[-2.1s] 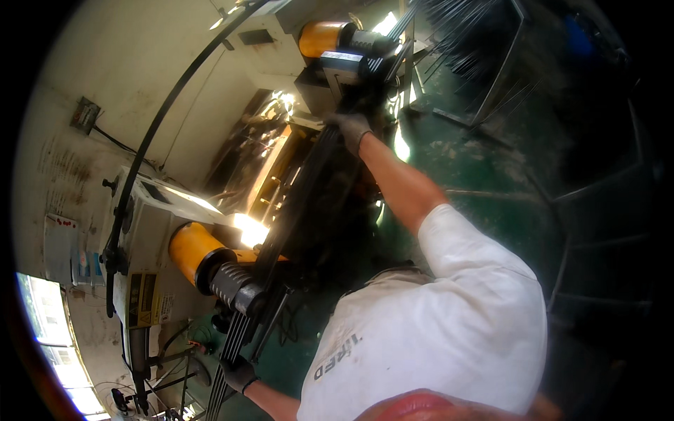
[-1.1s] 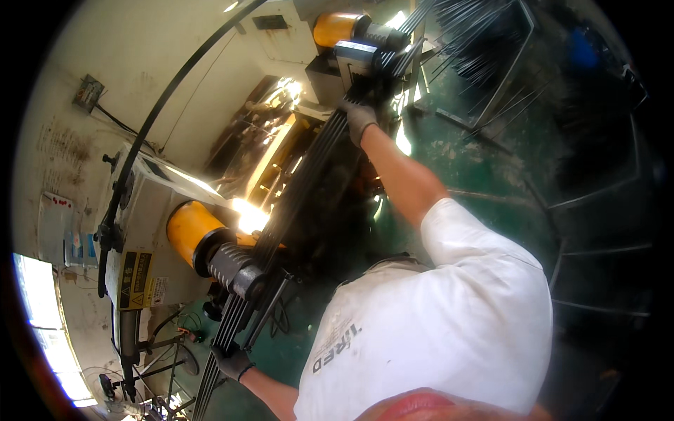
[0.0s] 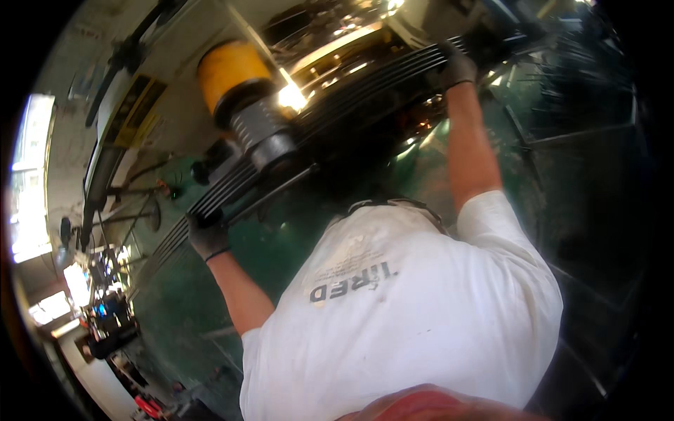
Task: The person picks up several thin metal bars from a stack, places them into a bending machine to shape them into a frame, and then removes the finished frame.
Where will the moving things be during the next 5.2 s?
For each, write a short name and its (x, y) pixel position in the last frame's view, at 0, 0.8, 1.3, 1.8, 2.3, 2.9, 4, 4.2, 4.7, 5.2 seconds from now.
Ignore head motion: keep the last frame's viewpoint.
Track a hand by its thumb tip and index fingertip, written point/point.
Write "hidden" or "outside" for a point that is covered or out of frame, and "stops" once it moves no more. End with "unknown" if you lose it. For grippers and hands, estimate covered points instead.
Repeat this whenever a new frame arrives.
bundle of thin black metal bars: (342, 101) (359, 92) (359, 92) (382, 72) (375, 65) (390, 64) (390, 72) (386, 74) (411, 56) (411, 56)
left hand: (188, 215)/(200, 204) (302, 222)/(307, 219) (373, 175)/(371, 168) (389, 141)/(386, 138) (399, 150)/(396, 147) (388, 155)/(385, 154) (381, 168)/(377, 166) (359, 188)/(356, 186) (350, 182)/(347, 182) (356, 175)/(353, 175)
right hand: (442, 39)/(441, 44) (391, 51)/(400, 51) (413, 42)/(426, 51) (467, 62)/(463, 66) (462, 45)/(457, 48) (471, 40)/(465, 48) (443, 34)/(444, 39) (473, 52)/(461, 62) (445, 127)/(448, 140) (442, 135)/(443, 147)

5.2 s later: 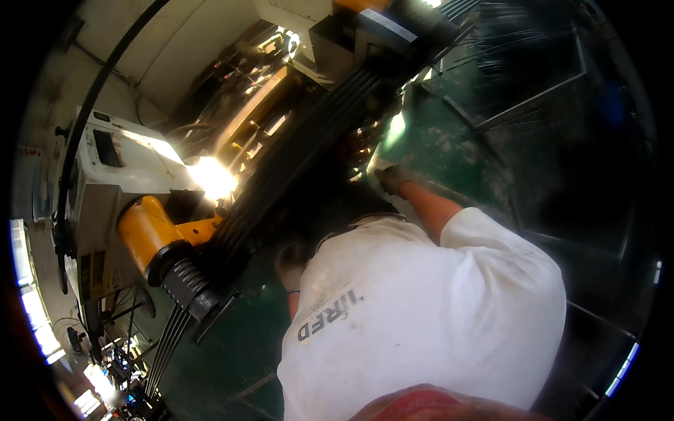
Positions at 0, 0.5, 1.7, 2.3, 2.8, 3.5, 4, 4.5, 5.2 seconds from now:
bundle of thin black metal bars: (295, 147) (295, 147) (249, 208) (256, 227) (273, 188) (298, 155) (295, 165) (291, 172) (285, 188)
left hand: (300, 248)/(298, 247) (300, 271)/(296, 266) (141, 375)/(137, 361) unknown
right hand: (376, 173)/(381, 183) (379, 176)/(379, 180) (318, 78)/(313, 84) (315, 81)/(311, 86) (311, 93)/(304, 95) (337, 71)/(327, 70) (340, 67)/(333, 69) (335, 80)/(323, 83) (340, 82)/(327, 85)

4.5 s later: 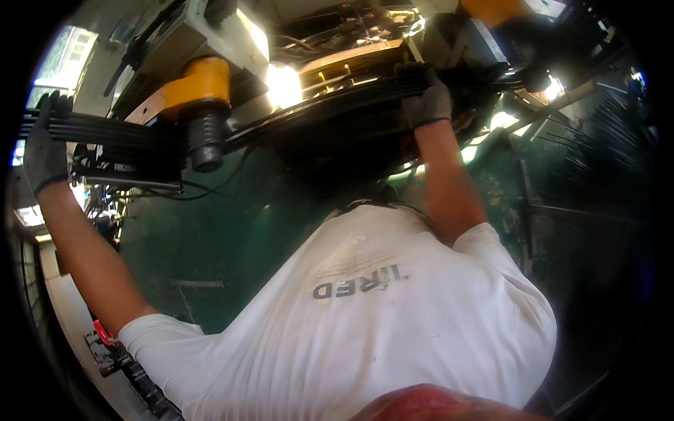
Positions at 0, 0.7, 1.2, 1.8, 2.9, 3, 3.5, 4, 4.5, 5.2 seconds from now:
bundle of thin black metal bars: (342, 102) (331, 110) (335, 117) (484, 248) (609, 284) (609, 278) (646, 231) hidden hidden hidden
left hand: (48, 105)/(49, 95) (53, 124)/(52, 118) (53, 163)/(43, 149) (196, 224)/(213, 215) (523, 254)/(523, 256) (526, 254)/(528, 256) (597, 259)/(595, 255) (572, 278)/(571, 276) (490, 336)/(489, 334) (416, 377)/(415, 373)
right hand: (428, 68)/(416, 63) (432, 72)/(419, 67) (434, 77)/(420, 73) (564, 245)/(557, 242) (646, 247)/(641, 249) (644, 241)/(641, 243) (650, 213)/(650, 218) (593, 238)/(595, 234) (556, 224)/(555, 224) (392, 298)/(391, 286)

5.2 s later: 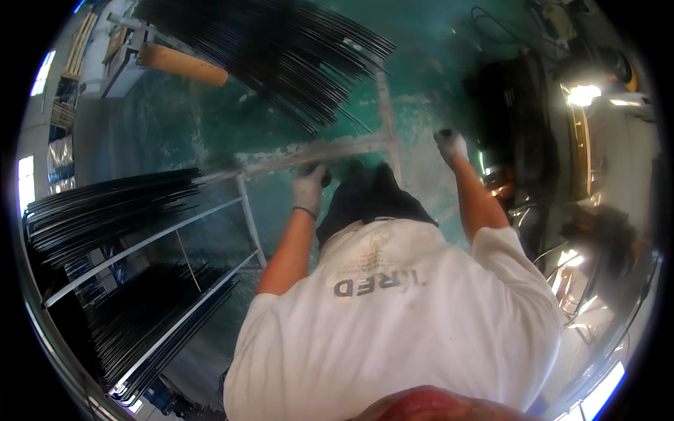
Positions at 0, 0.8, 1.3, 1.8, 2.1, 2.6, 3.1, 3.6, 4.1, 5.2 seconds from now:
bundle of thin black metal bars: hidden hidden hidden hidden hidden (273, 15) (326, 59) (335, 67) (355, 74) (470, 185)
left hand: (326, 169)/(328, 167) (294, 159)/(294, 159) (321, 117)/(323, 119) (317, 103)/(319, 105) (323, 99)/(325, 100) (328, 83)/(330, 84) (311, 51)/(323, 54) (302, 51)/(307, 52) (293, 32)/(311, 35) (431, 82)/(435, 92)
right hand: (436, 136)/(442, 136) (380, 49)/(390, 42) (377, 47)/(381, 45) (358, 40)/(357, 45) (354, 46)/(356, 48) (340, 45)/(354, 51) (459, 209)/(473, 209) (470, 217)/(481, 218) (505, 257)/(513, 261) (532, 312)/(534, 310)

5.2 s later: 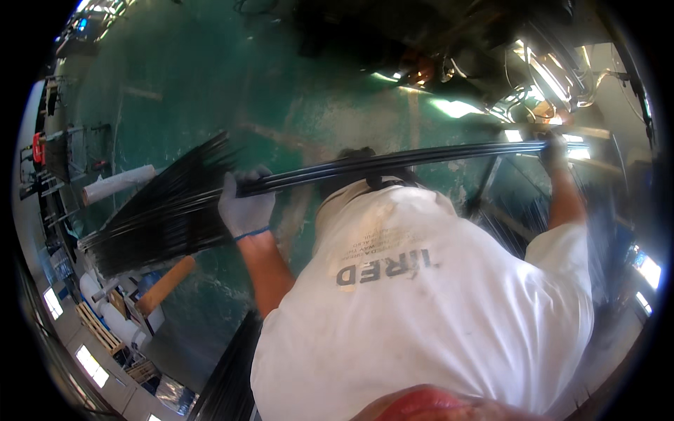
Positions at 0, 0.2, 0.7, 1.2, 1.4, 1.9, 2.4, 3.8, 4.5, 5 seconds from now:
bundle of thin black metal bars: (342, 168) (339, 153) (287, 94) (314, 31) (312, 9) outside outside outside outside outside
left hand: (226, 173)/(234, 176) (190, 160)/(197, 162) (137, 80)/(140, 83) outside outside outside outside outside outside outside
right hand: (547, 141)/(547, 138) (554, 145)/(555, 145) (511, 131)/(510, 128) (500, 94)/(505, 101) (546, 119)/(549, 124) (483, 24)/(478, 21) (499, 9)/(486, 4) outside outside outside

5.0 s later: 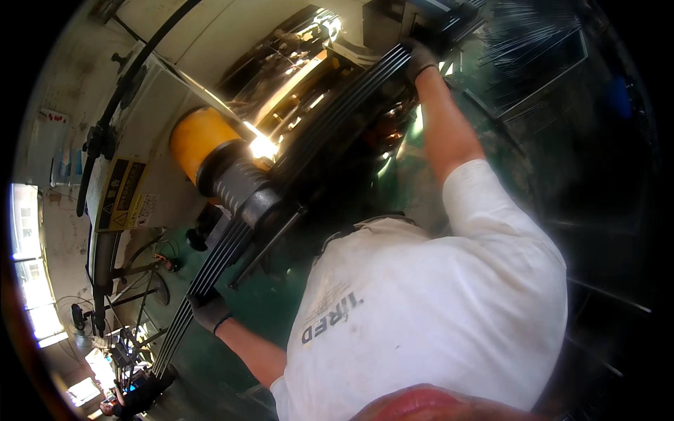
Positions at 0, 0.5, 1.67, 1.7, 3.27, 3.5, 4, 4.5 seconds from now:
bundle of thin black metal bars: (321, 126) (297, 156) (324, 122) (325, 121) (325, 118) (344, 112) stops
left hand: (187, 293)/(192, 284) (191, 287)/(193, 276) (274, 285)/(278, 281) (279, 286)/(283, 283) (334, 254)/(328, 252) (336, 268)/(332, 269) (354, 200)/(349, 197) (335, 220)/(331, 220)
right hand: (399, 40)/(398, 43) (402, 55)/(395, 43) (383, 51)/(382, 63) (384, 52)/(382, 64) (395, 38)/(394, 46) (397, 80)/(395, 77) (428, 136)/(438, 144) (420, 150)/(425, 157)

